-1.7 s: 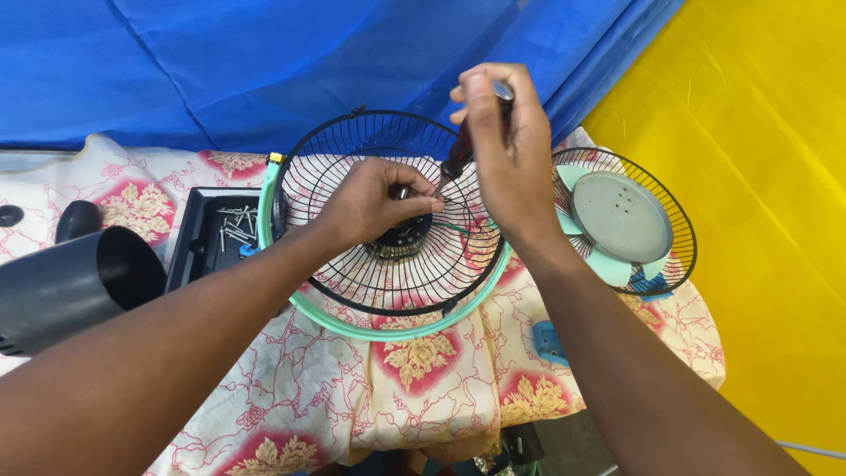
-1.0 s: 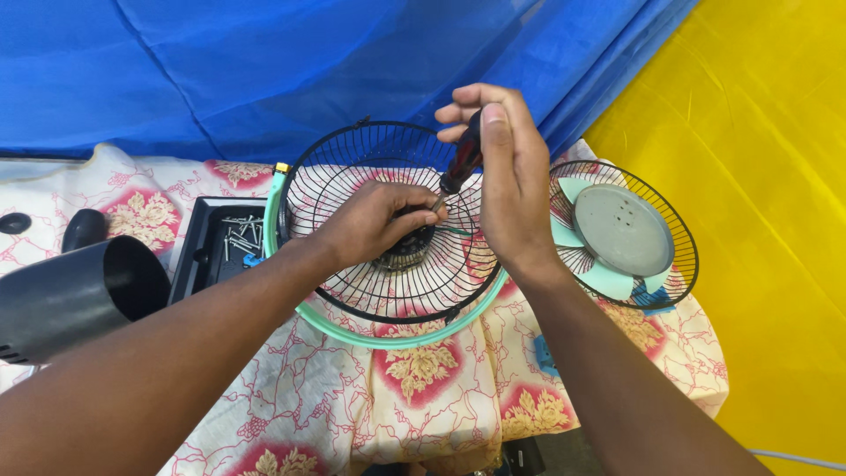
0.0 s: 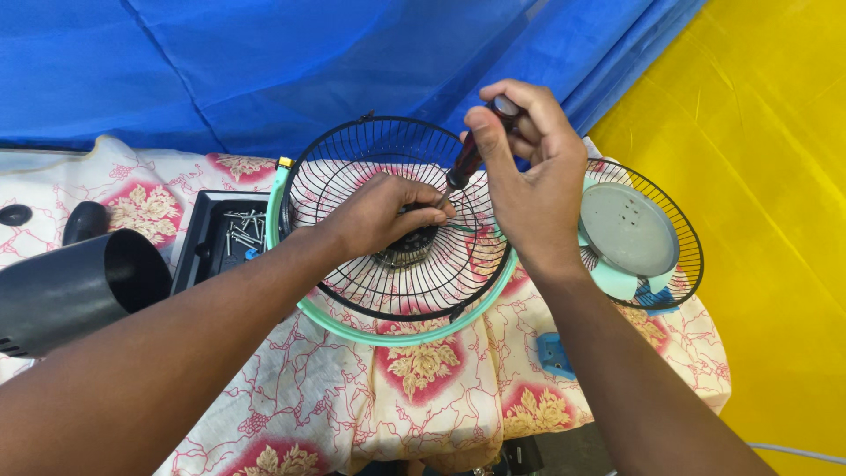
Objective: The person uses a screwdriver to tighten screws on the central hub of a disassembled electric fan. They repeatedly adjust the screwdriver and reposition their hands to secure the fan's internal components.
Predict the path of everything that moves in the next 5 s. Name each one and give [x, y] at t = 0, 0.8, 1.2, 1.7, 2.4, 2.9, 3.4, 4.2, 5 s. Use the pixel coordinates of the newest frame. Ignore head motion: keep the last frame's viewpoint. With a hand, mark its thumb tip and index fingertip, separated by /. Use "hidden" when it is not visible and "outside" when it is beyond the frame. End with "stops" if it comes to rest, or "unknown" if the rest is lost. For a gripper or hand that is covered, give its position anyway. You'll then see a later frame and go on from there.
right hand: [475, 117]/[488, 100] [470, 106]/[470, 93] [421, 113]/[496, 139] [477, 125]/[473, 108] [505, 119]/[472, 85] [451, 116]/[500, 116] [492, 119]/[474, 92] [516, 121]/[506, 95] [507, 121]/[482, 89]

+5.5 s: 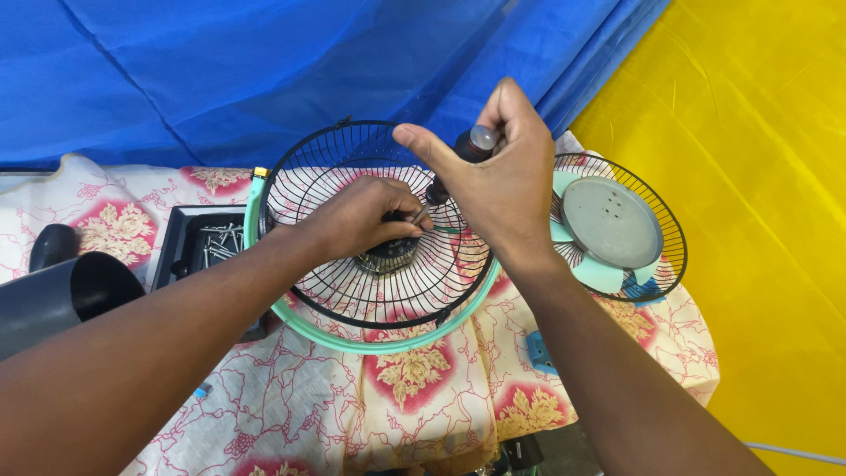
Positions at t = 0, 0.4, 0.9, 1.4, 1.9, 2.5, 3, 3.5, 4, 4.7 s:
right hand: [403, 127]/[488, 142] [429, 109]/[445, 104] [430, 121]/[482, 124] [457, 129]/[438, 97] [423, 115]/[486, 133] [458, 124]/[461, 122] [430, 115]/[473, 128] [471, 128]/[436, 134] [450, 104]/[467, 140] [485, 110]/[458, 115]

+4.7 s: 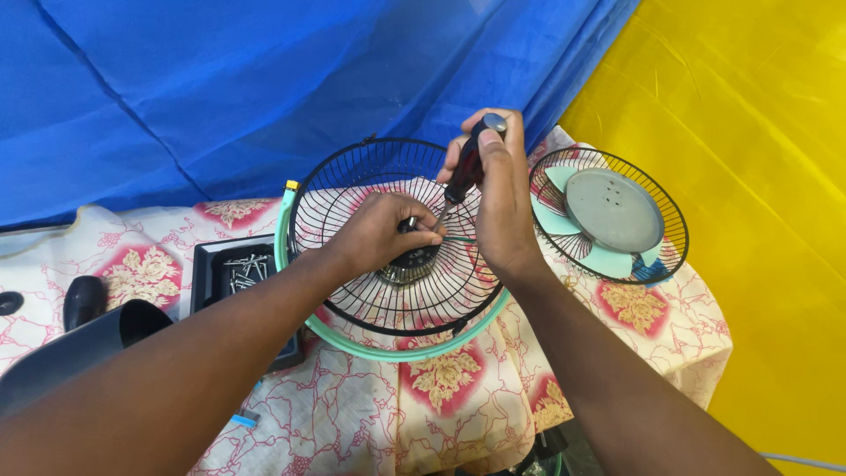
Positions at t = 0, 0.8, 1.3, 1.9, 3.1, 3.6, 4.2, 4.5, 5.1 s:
screwdriver with dark red handle: [465, 172] [463, 166] [473, 165] [471, 172] [450, 174] [461, 177] [455, 176] [463, 179] [441, 170]
right hand: [494, 119]/[468, 126] [431, 130]/[483, 140] [496, 126]/[469, 113] [447, 135]/[481, 135] [449, 129]/[468, 128] [430, 123]/[466, 148] [421, 130]/[452, 154] [426, 112]/[474, 157] [437, 126]/[440, 119]

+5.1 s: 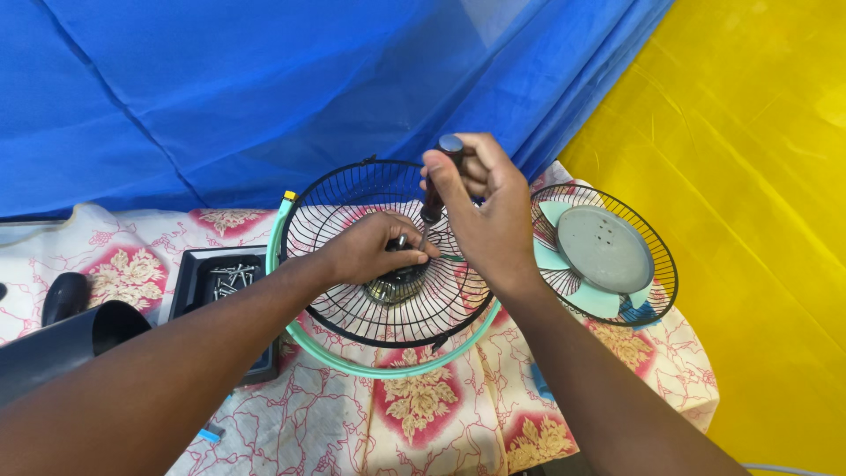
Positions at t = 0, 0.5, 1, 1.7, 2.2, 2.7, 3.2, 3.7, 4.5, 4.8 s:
screwdriver with dark red handle: [435, 196] [455, 203] [443, 205] [429, 198] [435, 194] [438, 197] [446, 201] [447, 202] [445, 199] [456, 202]
right hand: [432, 153]/[437, 146] [410, 163]/[478, 187] [453, 152]/[441, 146] [391, 154]/[443, 154] [439, 147]/[434, 144] [405, 147]/[447, 157] [460, 160]/[457, 141] [424, 161]/[452, 167] [426, 146]/[464, 163] [453, 151]/[482, 168]

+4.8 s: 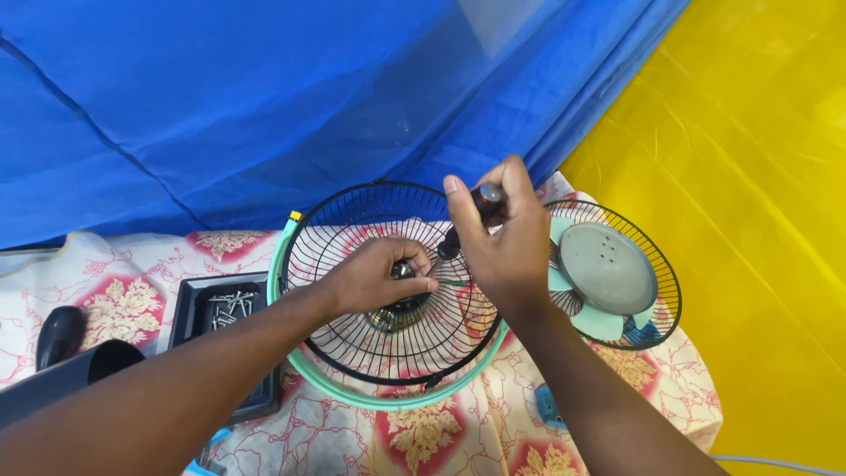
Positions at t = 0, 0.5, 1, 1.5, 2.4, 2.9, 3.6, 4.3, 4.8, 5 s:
screwdriver with dark red handle: [457, 234] [449, 225] [454, 225] [453, 234] [447, 223] [448, 222] [431, 224] [447, 230] [451, 233] [444, 227]
right hand: [452, 182]/[482, 199] [462, 194]/[443, 192] [476, 192]/[457, 176] [476, 202]/[455, 190] [466, 178]/[448, 160] [471, 178]/[451, 169] [439, 183]/[445, 165] [452, 195]/[459, 175] [449, 192]/[477, 192] [462, 194]/[462, 174]

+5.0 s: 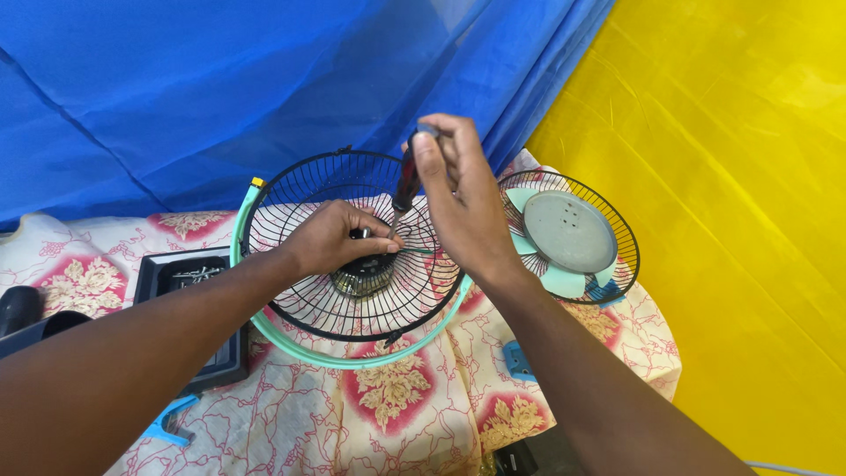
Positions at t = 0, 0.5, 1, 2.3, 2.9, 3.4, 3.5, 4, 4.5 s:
left hand: [392, 252]/[398, 243] [389, 253]/[396, 242] [389, 252]/[397, 243] [392, 252]/[398, 245] [391, 253]/[398, 243] [390, 255]/[385, 253] [389, 256]/[396, 249] [390, 259]/[399, 249] [388, 260]/[384, 252]
right hand: [422, 146]/[423, 129] [381, 149]/[423, 135] [379, 151]/[406, 131] [420, 143]/[419, 121] [429, 144]/[412, 120] [354, 136]/[407, 143] [355, 133]/[398, 137] [385, 142]/[416, 142] [400, 155]/[400, 132]

